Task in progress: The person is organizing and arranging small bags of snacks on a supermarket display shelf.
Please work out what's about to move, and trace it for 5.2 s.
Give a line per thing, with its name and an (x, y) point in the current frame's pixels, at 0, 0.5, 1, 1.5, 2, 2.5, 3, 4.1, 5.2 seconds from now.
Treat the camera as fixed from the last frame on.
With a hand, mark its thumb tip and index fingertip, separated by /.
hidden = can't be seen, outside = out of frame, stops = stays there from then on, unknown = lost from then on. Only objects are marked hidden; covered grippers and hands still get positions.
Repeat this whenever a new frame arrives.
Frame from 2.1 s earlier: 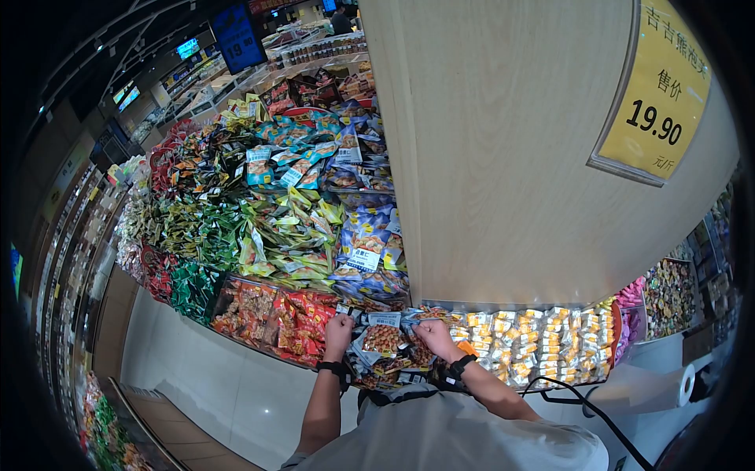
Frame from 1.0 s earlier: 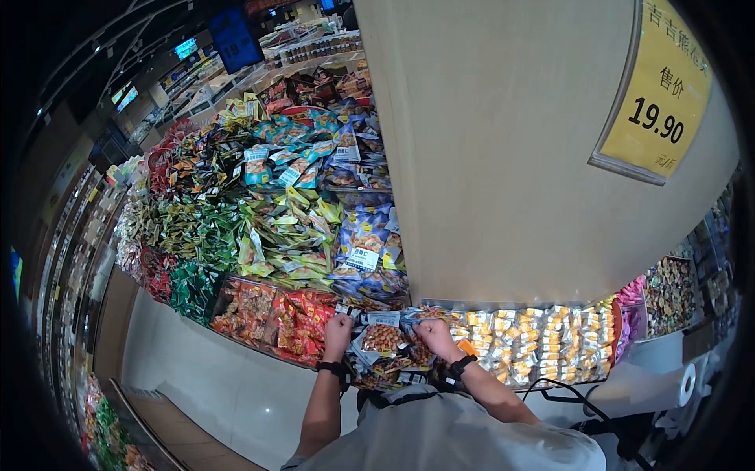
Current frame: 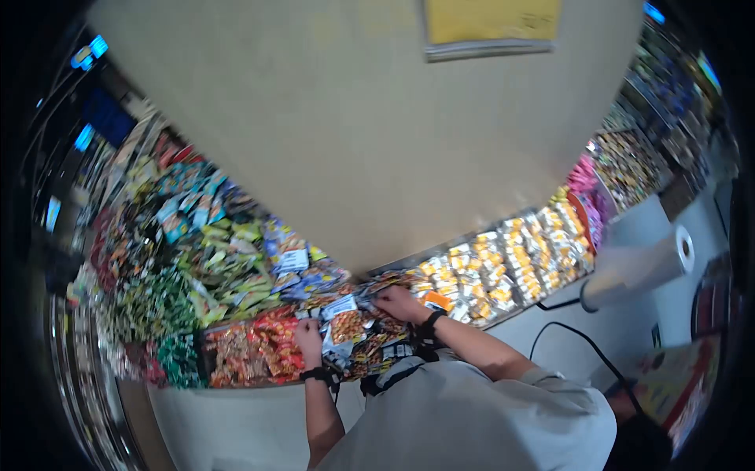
small peanut snack bag: (374, 293) (370, 296) (371, 292) (382, 291) (393, 305) (386, 292) stops
left hand: (312, 320)/(316, 323) (310, 323)/(313, 328) (312, 321)/(315, 324) (313, 317)/(317, 322) (296, 325)/(298, 325) (334, 418)/(338, 414) (338, 390)/(350, 388) (299, 418)/(294, 421) (310, 419)/(313, 418)
right hand: (373, 302)/(381, 306) (370, 300)/(383, 310) (370, 301)/(385, 310) (380, 305)/(390, 309) (395, 312)/(403, 324) (389, 295)/(398, 306) (380, 294)/(393, 302) stops

